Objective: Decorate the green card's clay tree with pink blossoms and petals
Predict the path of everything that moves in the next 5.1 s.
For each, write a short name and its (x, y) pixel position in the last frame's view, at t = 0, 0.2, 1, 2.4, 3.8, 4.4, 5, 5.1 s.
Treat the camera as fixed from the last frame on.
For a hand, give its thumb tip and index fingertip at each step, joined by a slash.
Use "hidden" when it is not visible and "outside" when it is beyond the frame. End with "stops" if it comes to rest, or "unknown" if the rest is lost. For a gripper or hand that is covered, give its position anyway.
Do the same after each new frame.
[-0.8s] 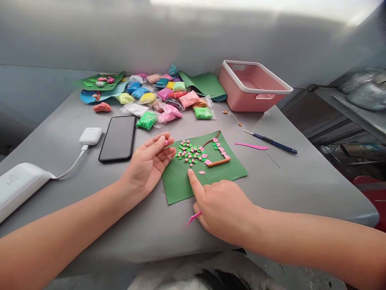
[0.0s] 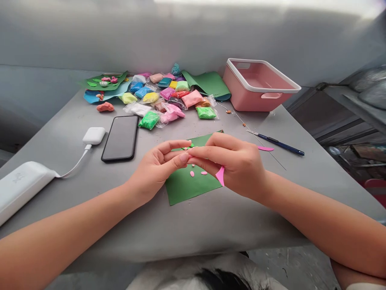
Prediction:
pink plastic sculpting tool: (221, 175) (225, 179) (239, 185) (228, 166) (209, 182) (192, 194) (208, 179) (217, 173)
small lump of pink clay: (188, 155) (192, 157) (194, 161) hidden hidden hidden hidden (166, 146)
pink clay petal: hidden hidden hidden (203, 151) (185, 167) (180, 169) stops
left hand: (191, 153)/(191, 145) (194, 157)/(191, 149) (197, 161)/(192, 157) (160, 129)/(161, 150) (163, 134)/(164, 148) (162, 136)/(165, 148) (167, 133)/(169, 151) (171, 135)/(173, 151)
right hand: (198, 153)/(192, 162) (202, 155)/(195, 163) (203, 164)/(195, 165) (201, 151)/(203, 155) (191, 165)/(186, 172) (194, 185)/(184, 174) (202, 168)/(187, 159) (206, 161)/(191, 156)

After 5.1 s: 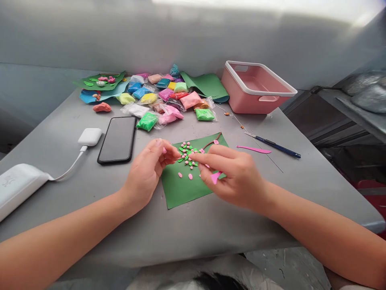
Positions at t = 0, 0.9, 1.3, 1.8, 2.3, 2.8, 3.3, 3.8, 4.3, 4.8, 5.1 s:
pink plastic sculpting tool: (216, 177) (222, 189) (227, 180) (256, 161) (236, 168) (234, 165) (235, 162) (237, 187) (242, 197) (243, 174) (237, 168)
small lump of pink clay: (164, 150) (196, 169) (198, 168) (182, 158) (170, 147) hidden hidden hidden hidden (167, 178) (165, 180)
pink clay petal: hidden hidden hidden hidden hidden (208, 152) (207, 161) (207, 171) hidden hidden hidden
left hand: (169, 138)/(171, 154) (200, 170)/(188, 162) (200, 168)/(196, 160) (186, 150)/(190, 157) (176, 139)/(177, 145) (157, 126)/(159, 147) (175, 148)/(173, 140) (196, 167)/(195, 163) (200, 171)/(196, 164) (188, 178)/(197, 166) (187, 182)/(194, 174)
right hand: (205, 165)/(190, 160) (205, 169)/(199, 174) (206, 169)/(197, 170) (220, 148)/(209, 152) (211, 159)/(213, 167) (211, 153)/(210, 161) (212, 151)/(218, 162) (203, 172)/(207, 175) (203, 179)/(202, 184) (202, 175)/(199, 172) (196, 181)/(194, 172)

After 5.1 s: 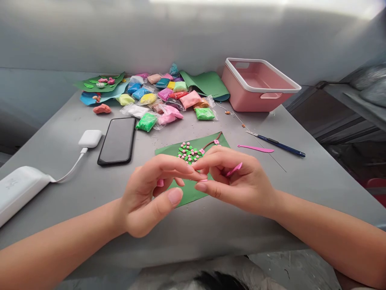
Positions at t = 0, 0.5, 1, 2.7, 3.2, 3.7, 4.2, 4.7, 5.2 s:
pink plastic sculpting tool: (235, 170) (232, 162) (232, 166) (226, 158) (192, 168) (192, 167) (203, 160) (220, 147) (239, 171)
small lump of pink clay: (160, 183) (157, 174) (161, 174) hidden hidden hidden hidden hidden hidden
pink clay petal: hidden (199, 173) (194, 176) (185, 164) (169, 167) (169, 165) (171, 165) hidden hidden
left hand: (183, 185)/(191, 177) (191, 171)/(185, 165) (200, 175)/(188, 163) (172, 145)/(171, 148) (146, 161)/(153, 155) (151, 172)/(159, 173) (155, 174)/(161, 174) (159, 170)/(168, 169) (190, 168)/(186, 151)
right hand: (194, 183)/(191, 174) (193, 176)/(194, 156) (191, 186)/(193, 161) (203, 165)/(209, 164) (180, 171)/(179, 173) (179, 171)/(179, 172) (185, 163)/(186, 165) (195, 152)/(200, 152) (208, 160)/(194, 160)

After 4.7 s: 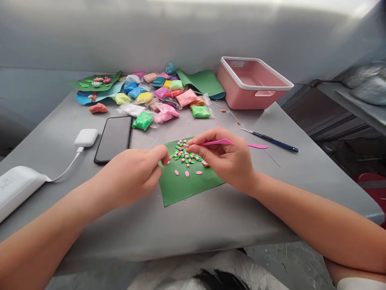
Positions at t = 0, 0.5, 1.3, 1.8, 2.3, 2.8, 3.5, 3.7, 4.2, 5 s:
pink plastic sculpting tool: (214, 143) (231, 164) (232, 176) (251, 152) (250, 155) (260, 156) (262, 165) (263, 165) (262, 165) (257, 165)
small lump of pink clay: hidden hidden (189, 168) (183, 161) (183, 166) hidden hidden hidden hidden hidden
pink clay petal: hidden hidden hidden (213, 137) hidden hidden hidden (229, 153) hidden hidden
left hand: (156, 167)/(165, 166) (185, 163)/(181, 147) (191, 166)/(184, 154) (187, 161)/(188, 158) (188, 165)/(188, 162) (164, 136)/(173, 149) (155, 134)/(165, 137) (156, 135)/(165, 138) (160, 136)/(167, 139) (162, 138)/(168, 140)
right hand: (190, 148)/(194, 148) (202, 154)/(188, 155) (197, 166)/(186, 170) (207, 145)/(214, 150) (219, 144)/(212, 157) (233, 154)/(231, 157) (236, 155)/(237, 163) (236, 154)/(231, 157) (232, 158)/(235, 165) (233, 158)/(234, 165)

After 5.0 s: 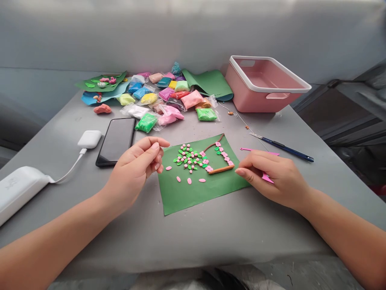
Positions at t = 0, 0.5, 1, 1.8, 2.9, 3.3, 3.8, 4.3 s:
pink plastic sculpting tool: (267, 178) (269, 178) (271, 181) (274, 183) (273, 193) (263, 201) (258, 201) (273, 186)
pink clay petal: hidden (233, 166) (233, 168) (233, 171) (232, 171) (229, 173) (229, 174) (230, 177)
left hand: (163, 145)/(169, 147) (162, 145)/(168, 148) (160, 145)/(169, 148) (161, 144)/(170, 148) (163, 145)/(170, 149) (167, 147)/(172, 150) (169, 148)/(174, 152) (180, 159)/(185, 154)
right hand: (239, 167)/(241, 175) (238, 167)/(235, 169) (236, 171)/(236, 175) (237, 172)/(237, 176) (254, 180)/(232, 177) (257, 191)/(230, 178) (255, 194)/(227, 177) (245, 170)/(234, 170)

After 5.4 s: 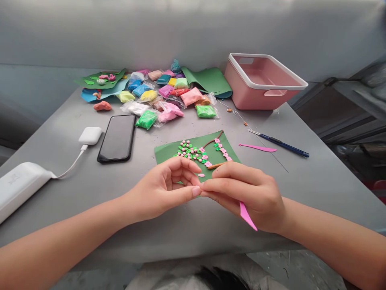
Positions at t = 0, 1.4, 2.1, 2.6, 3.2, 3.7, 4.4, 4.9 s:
pink plastic sculpting tool: (246, 214) (270, 175) (281, 161) (246, 185) (253, 185) (260, 190) (263, 192) (272, 194)
small lump of pink clay: (200, 188) (191, 173) (179, 160) (172, 151) hidden hidden hidden hidden
left hand: (202, 191)/(198, 177) (198, 173)/(201, 171) (183, 153)/(180, 160) (178, 143)/(181, 152) (176, 143)/(179, 149) stops
right hand: (208, 187)/(205, 194) (229, 155)/(220, 157) (236, 147)/(235, 152) (218, 171)/(224, 178) (220, 169)/(223, 175) (221, 172)/(220, 177) (221, 171)/(218, 178) (225, 171)/(218, 176)

